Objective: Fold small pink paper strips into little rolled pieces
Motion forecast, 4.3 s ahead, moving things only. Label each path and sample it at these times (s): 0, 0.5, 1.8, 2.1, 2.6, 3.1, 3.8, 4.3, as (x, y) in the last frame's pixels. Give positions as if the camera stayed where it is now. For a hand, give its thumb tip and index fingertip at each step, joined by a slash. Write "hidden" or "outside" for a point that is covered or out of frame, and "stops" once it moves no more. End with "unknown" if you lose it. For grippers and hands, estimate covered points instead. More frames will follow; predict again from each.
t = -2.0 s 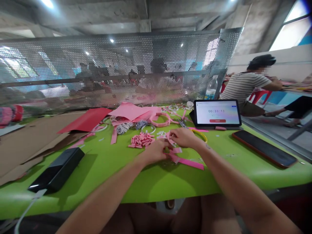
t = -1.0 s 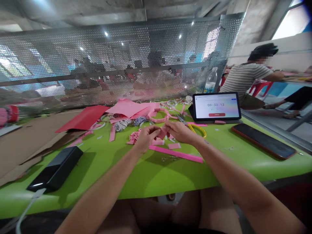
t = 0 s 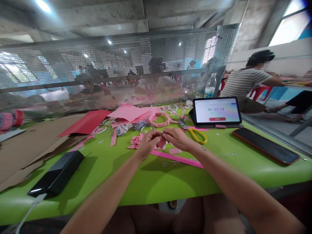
small pink paper strip: (161, 142) (161, 142) (153, 128) (156, 130) stops
left hand: (162, 138)/(164, 140) (162, 137)/(163, 139) (153, 128)/(152, 129) (157, 131)/(157, 132) (161, 134)/(161, 131) stops
right hand: (164, 135)/(169, 140) (164, 134)/(168, 140) (172, 129)/(176, 134) (179, 129)/(182, 133) (164, 136)/(163, 132) stops

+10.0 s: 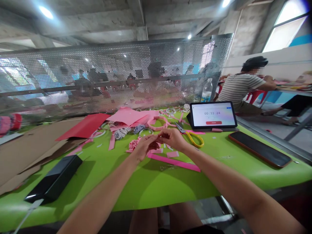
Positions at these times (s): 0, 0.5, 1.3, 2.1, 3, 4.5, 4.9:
small pink paper strip: (158, 136) (158, 137) (133, 135) hidden hidden hidden hidden
small pink paper strip: (157, 151) (157, 151) (157, 151) (159, 149) (159, 142) (158, 148) (157, 148)
left hand: (159, 138)/(160, 141) (157, 136)/(158, 139) (133, 138)/(136, 135) (157, 151)/(160, 150) (161, 145)/(160, 146) stops
right hand: (158, 140)/(159, 139) (158, 139)/(159, 139) (168, 131)/(168, 131) (162, 152)/(165, 149) (162, 141)/(161, 139) (161, 141)/(165, 146) (162, 141)/(166, 147)

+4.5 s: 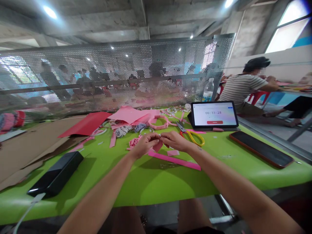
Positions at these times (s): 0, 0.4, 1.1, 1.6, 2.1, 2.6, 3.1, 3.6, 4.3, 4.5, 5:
small pink paper strip: (158, 146) (158, 146) (158, 144) (152, 134) (153, 134) (154, 135) (156, 133) (156, 133) (157, 135) stops
left hand: (161, 141)/(163, 142) (160, 142)/(162, 143) (160, 140)/(162, 141) (152, 131)/(153, 132) unknown
right hand: (162, 139)/(165, 144) (163, 139)/(166, 145) (162, 137)/(166, 144) (168, 132)/(171, 137) (165, 140)/(167, 138) (158, 139)/(158, 138) (159, 136)/(160, 136) (160, 138)/(159, 137) stops

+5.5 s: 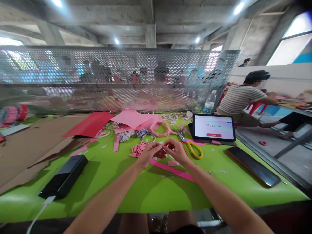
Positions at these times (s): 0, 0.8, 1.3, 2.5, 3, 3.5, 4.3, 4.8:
small pink paper strip: (162, 146) (161, 145) (161, 145) (164, 147) (163, 148) (162, 147) (146, 145) (136, 146)
left hand: (163, 148)/(164, 150) (163, 147)/(165, 149) (162, 146)/(164, 149) (162, 149)/(164, 148) (162, 149)/(165, 150) (161, 149)/(163, 151) (148, 144)/(148, 145) (140, 148)/(138, 143)
right hand: (163, 148)/(164, 148) (163, 148)/(163, 146) (164, 146)/(163, 145) (164, 149)/(162, 146) (164, 150)/(161, 147) (162, 151)/(161, 146) (164, 148)/(163, 142) (172, 159)/(173, 156)

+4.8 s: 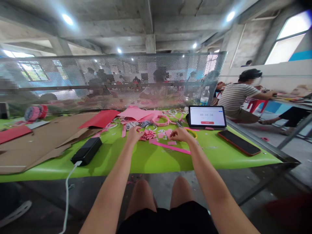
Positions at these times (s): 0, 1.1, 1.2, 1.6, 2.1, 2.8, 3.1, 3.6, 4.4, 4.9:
small pink paper strip: (172, 143) (162, 133) (163, 134) (160, 138) (160, 139) (160, 140) (159, 140) (160, 140) (156, 135) (151, 129)
left hand: (144, 132)/(142, 129) (160, 135)/(160, 135) (161, 136)/(160, 136) (160, 136)/(160, 137) (160, 137)/(161, 138) (160, 137)/(162, 137) (160, 138)/(162, 138) (160, 138)/(161, 138) (155, 132)/(156, 133) (152, 129)/(150, 128)
right hand: (170, 139)/(171, 138) (164, 133)/(164, 133) (165, 132)/(164, 134) (163, 137)/(163, 138) (162, 136)/(163, 139) (162, 135)/(163, 139) (161, 136)/(162, 140) (161, 135)/(162, 140) (169, 131)/(170, 135) (165, 137)/(168, 139)

